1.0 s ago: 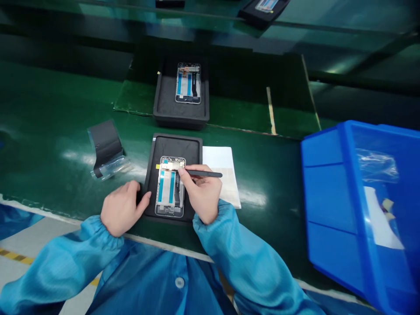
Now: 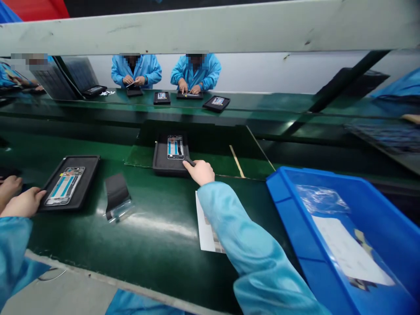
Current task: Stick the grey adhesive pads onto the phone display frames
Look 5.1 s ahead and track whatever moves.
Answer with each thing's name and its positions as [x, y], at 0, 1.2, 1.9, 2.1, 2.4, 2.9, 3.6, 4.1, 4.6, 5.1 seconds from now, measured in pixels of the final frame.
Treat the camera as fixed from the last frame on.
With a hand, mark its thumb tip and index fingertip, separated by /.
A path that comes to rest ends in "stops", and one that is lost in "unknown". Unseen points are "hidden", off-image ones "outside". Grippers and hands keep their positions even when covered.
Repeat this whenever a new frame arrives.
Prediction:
black tweezers: [190, 162] [244, 214] [247, 218] [249, 220] [250, 219] [240, 212] [247, 218] [251, 218] [203, 219] [191, 220]
black tray with phone display frame: [172, 152] [164, 216] stops
small grey adhesive pad: hidden hidden hidden hidden hidden hidden hidden [219, 217] [174, 221] [166, 221]
left hand: [54, 181]/[40, 195] [216, 227]/[214, 210] [217, 231]/[217, 209] [217, 231]/[218, 209] [219, 232]/[218, 208] [218, 231]/[217, 207] [218, 231]/[218, 209] [212, 231]/[214, 206] [176, 221]/[174, 225] [164, 219]/[163, 224]
right hand: [186, 163]/[191, 167] [229, 213]/[231, 213] [230, 217]/[233, 214] [231, 217]/[233, 214] [230, 215]/[233, 213] [229, 214]/[233, 212] [230, 216]/[233, 214] [230, 213]/[236, 213] [185, 219]/[190, 216] [176, 219]/[180, 217]

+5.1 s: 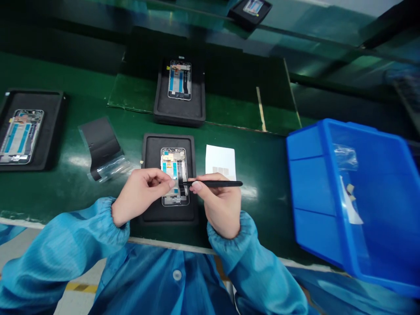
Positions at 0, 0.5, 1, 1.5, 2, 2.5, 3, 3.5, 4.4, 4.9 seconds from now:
black tweezers: [213, 184] [209, 180] [211, 172] [200, 165] stops
small grey adhesive pad: [177, 184] [174, 180] [176, 172] [172, 163] stops
left hand: [176, 182]/[172, 187] [174, 179]/[170, 182] [162, 170]/[161, 167] [164, 182]/[166, 170] [165, 181]/[166, 170] [165, 181]/[166, 170] [165, 182]/[166, 170] [165, 182]/[166, 169] [165, 182]/[166, 170] [167, 182]/[171, 165]
right hand: [192, 183]/[196, 179] [190, 178]/[193, 175] [190, 169]/[194, 169] [182, 163]/[188, 163] stops

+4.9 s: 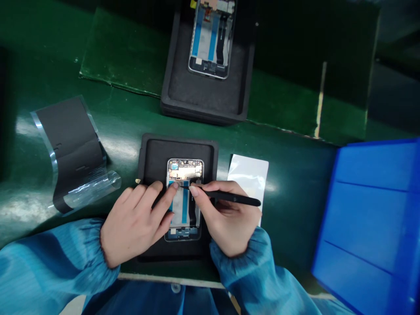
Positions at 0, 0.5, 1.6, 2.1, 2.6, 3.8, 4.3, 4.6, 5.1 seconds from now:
black tweezers: [222, 195] [226, 197] [229, 195] [226, 194] [227, 195] [290, 119] [262, 177] [247, 209] [224, 256]
black tray with phone display frame: [177, 198] [177, 198] [177, 198] [177, 198] [171, 203] outside outside outside outside
black tray with phone display frame: [208, 53] [208, 53] [208, 53] [208, 53] [208, 53] [208, 53] [196, 118] [190, 152] [182, 200]
left hand: [169, 210]/[176, 184] [169, 210]/[177, 184] [165, 209]/[171, 194] [164, 205]/[176, 182] [144, 227]/[130, 210] outside outside [43, 200]/[29, 170] [152, 247]/[140, 198]
right hand: [194, 187]/[203, 188] [195, 189]/[206, 187] [199, 187]/[206, 184] [202, 188]/[206, 184] [204, 189]/[208, 185] [269, 116]/[258, 121] unknown

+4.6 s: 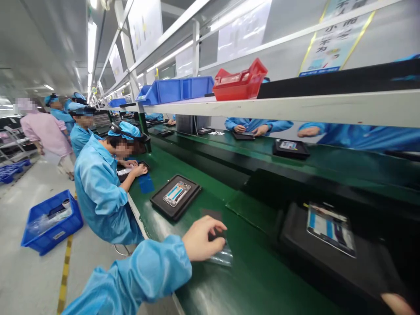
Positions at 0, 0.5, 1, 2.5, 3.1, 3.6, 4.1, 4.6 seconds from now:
black tray with phone display frame: [309, 301] outside outside stops
left hand: [221, 242]/[224, 230] outside/[245, 299] outside outside outside outside outside outside

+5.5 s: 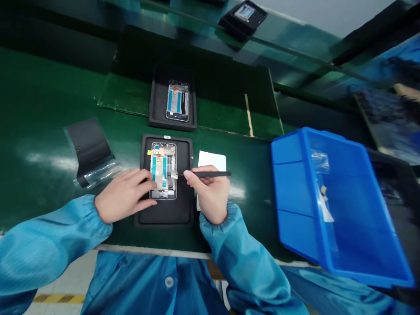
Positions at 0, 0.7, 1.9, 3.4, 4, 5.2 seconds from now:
black tweezers: [207, 174] [186, 153] [187, 155] [187, 156] [186, 157] [193, 149]
small grey adhesive pad: [175, 175] [160, 159] [162, 159] [162, 160] [162, 162] [165, 160]
left hand: [156, 197]/[156, 187] [156, 180]/[154, 168] [154, 179]/[155, 166] [154, 179]/[155, 166] [156, 180]/[157, 161] [158, 181]/[164, 159]
right hand: [184, 172]/[192, 172] [167, 154]/[175, 155] [168, 156]/[174, 156] [168, 157]/[174, 157] [169, 158]/[174, 157] [174, 147]/[184, 148]

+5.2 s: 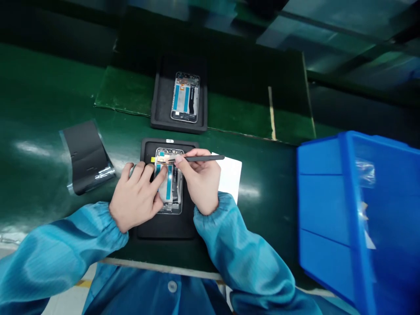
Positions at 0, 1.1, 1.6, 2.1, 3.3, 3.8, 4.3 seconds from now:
black tweezers: [198, 158] [197, 159] [197, 158] [196, 159] [206, 116] [204, 115] [195, 217]
black tray with phone display frame: [168, 188] [168, 188] [168, 188] [168, 188] [42, 184] outside outside
black tray with phone display frame: [180, 94] [180, 94] [180, 94] [180, 94] [177, 95] [180, 103] [160, 183]
left hand: [158, 191]/[165, 167] [162, 191]/[161, 166] [160, 189]/[163, 168] [160, 193]/[165, 175] [11, 205]/[19, 174] outside unknown
right hand: [176, 156]/[187, 156] [177, 157]/[184, 158] [176, 158]/[184, 158] [177, 158]/[184, 158] [201, 116]/[207, 123] [200, 119]/[203, 122] [195, 217]/[194, 213]

